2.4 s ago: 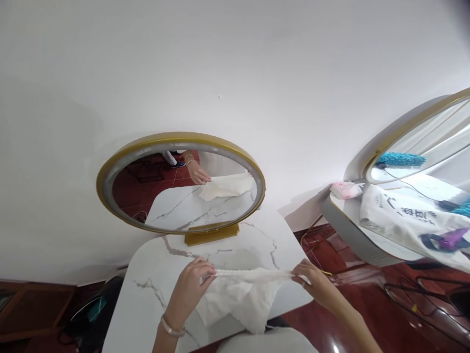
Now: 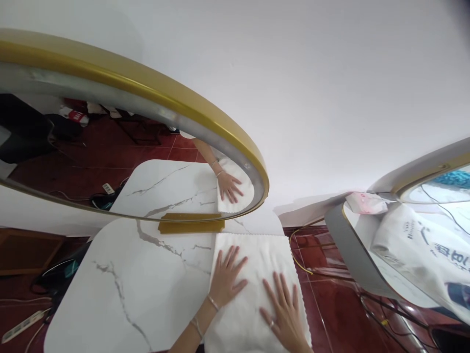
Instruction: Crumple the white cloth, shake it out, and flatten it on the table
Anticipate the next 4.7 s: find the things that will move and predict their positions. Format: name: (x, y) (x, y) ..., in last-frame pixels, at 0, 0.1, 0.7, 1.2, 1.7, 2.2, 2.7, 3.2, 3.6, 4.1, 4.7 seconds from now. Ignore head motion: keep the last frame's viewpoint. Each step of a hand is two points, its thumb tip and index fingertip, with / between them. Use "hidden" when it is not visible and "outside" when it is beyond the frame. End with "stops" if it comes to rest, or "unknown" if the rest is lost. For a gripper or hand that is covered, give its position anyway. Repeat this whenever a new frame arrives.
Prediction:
white cloth: (253, 292) (254, 292) (259, 245) (253, 286) (236, 282) (190, 285) (160, 271) (138, 265) (133, 301) (141, 329) (156, 313)
left hand: (245, 278)/(249, 258) (243, 273)/(254, 258) (260, 252)/(258, 234) (247, 312)/(247, 288) (213, 243)/(220, 233) (182, 256)/(183, 240) (149, 242)/(149, 227) (118, 244)/(121, 231) (109, 282)/(110, 266) (123, 309)/(120, 289) (145, 293)/(138, 274)
right hand: (262, 303)/(264, 278) (262, 305)/(263, 281) (266, 249)/(267, 233) (263, 302)/(272, 279) (244, 259)/(257, 248) (191, 256)/(196, 240) (156, 248)/(158, 232) (136, 248)/(140, 229) (131, 292)/(128, 273) outside/(127, 320) (165, 317)/(154, 302)

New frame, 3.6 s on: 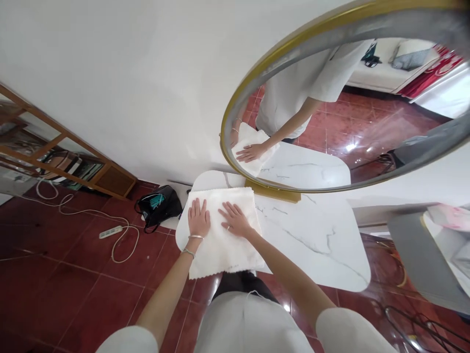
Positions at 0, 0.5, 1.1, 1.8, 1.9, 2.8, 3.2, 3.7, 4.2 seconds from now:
white cloth: (224, 230) (235, 250) (245, 243) (328, 246) (327, 242) (285, 248) (289, 252) (286, 264) (290, 256)
left hand: (208, 211)/(206, 201) (220, 233)/(216, 219) (235, 227)/(231, 212) (324, 240)/(326, 224) (321, 236)/(323, 221) (259, 215)/(261, 206) (272, 217)/(278, 220) (280, 232)/(276, 235) (246, 220)/(241, 224)
right hand: (222, 224)/(219, 210) (227, 266)/(226, 240) (249, 248)/(242, 235) (327, 233)/(336, 219) (327, 229)/(334, 215) (283, 246)/(286, 230) (285, 226)/(283, 219) (305, 245)/(298, 243) (340, 237)/(333, 242)

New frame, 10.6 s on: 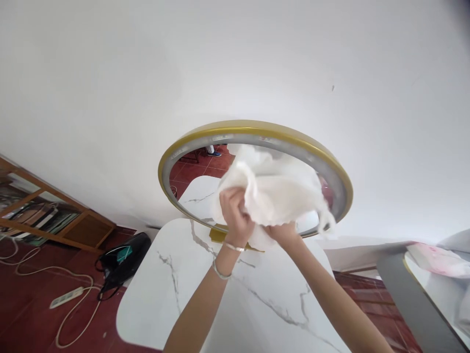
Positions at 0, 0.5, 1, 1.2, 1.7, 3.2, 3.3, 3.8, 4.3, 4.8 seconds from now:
white cloth: (272, 194) (246, 264) (239, 287) (236, 297) (237, 303) (290, 316) (285, 310) (283, 297) (294, 279) (306, 299)
left hand: (251, 204)/(246, 194) (230, 272)/(235, 264) (226, 281)/(225, 276) (209, 282)/(210, 285) (207, 296)/(205, 301) (246, 255)/(250, 251) (254, 262)/(259, 252) (270, 255)/(270, 239) (285, 242)/(279, 241) (305, 275)/(306, 254)
right hand: (258, 217)/(254, 204) (251, 282)/(250, 269) (280, 284)/(261, 268) (296, 306)/(267, 294) (291, 309)/(272, 303) (340, 287)/(336, 272) (315, 284)/(315, 268) (275, 259)/(273, 245) (293, 240)/(296, 233) (309, 273)/(313, 257)

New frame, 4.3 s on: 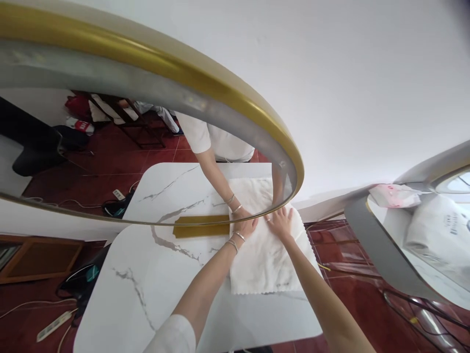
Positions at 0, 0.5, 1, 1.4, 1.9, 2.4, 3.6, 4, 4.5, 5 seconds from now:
white cloth: (270, 251) (281, 269) (276, 280) (277, 247) (273, 297) (260, 284) (161, 269) (151, 261) (141, 325) (224, 297)
left hand: (258, 218)/(254, 217) (279, 246)/(278, 226) (273, 255)/(274, 235) (279, 255)/(279, 235) (264, 311)/(266, 287) (234, 238)/(234, 230) (153, 236)/(144, 227) (138, 236)/(131, 228) (128, 307)/(111, 296) (223, 274)/(226, 256)
right hand: (266, 214)/(269, 205) (283, 242)/(285, 226) (282, 263)/(282, 245) (285, 235)/(284, 221) (284, 302)/(294, 283) (265, 266)/(274, 249) (166, 249)/(169, 232) (146, 249)/(148, 231) outside/(132, 321) (220, 303)/(225, 280)

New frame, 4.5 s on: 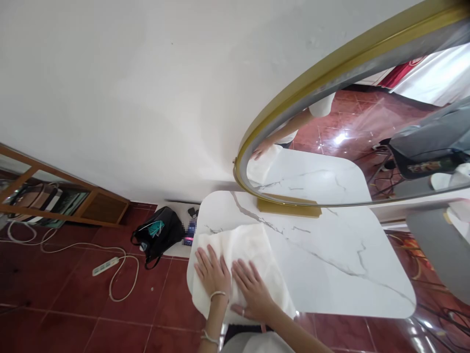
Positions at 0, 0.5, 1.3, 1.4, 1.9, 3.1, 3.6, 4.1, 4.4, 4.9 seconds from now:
white cloth: (239, 274) (311, 267) (263, 271) (284, 271) (339, 273) (330, 263) (333, 263) (327, 265) (317, 267) (300, 273)
left hand: (221, 258)/(209, 245) (308, 248)/(309, 232) (247, 243)/(244, 229) (266, 245)/(264, 229) (306, 263)/(310, 253) unknown
right hand: (233, 301)/(231, 269) (302, 272)/(312, 253) (259, 270)/(257, 251) (278, 272)/(277, 252) (330, 272)/(334, 257) (374, 283)/(390, 280) (381, 286)/(395, 285) (366, 290)/(365, 277) (350, 285)/(348, 271) (338, 290)/(331, 278)

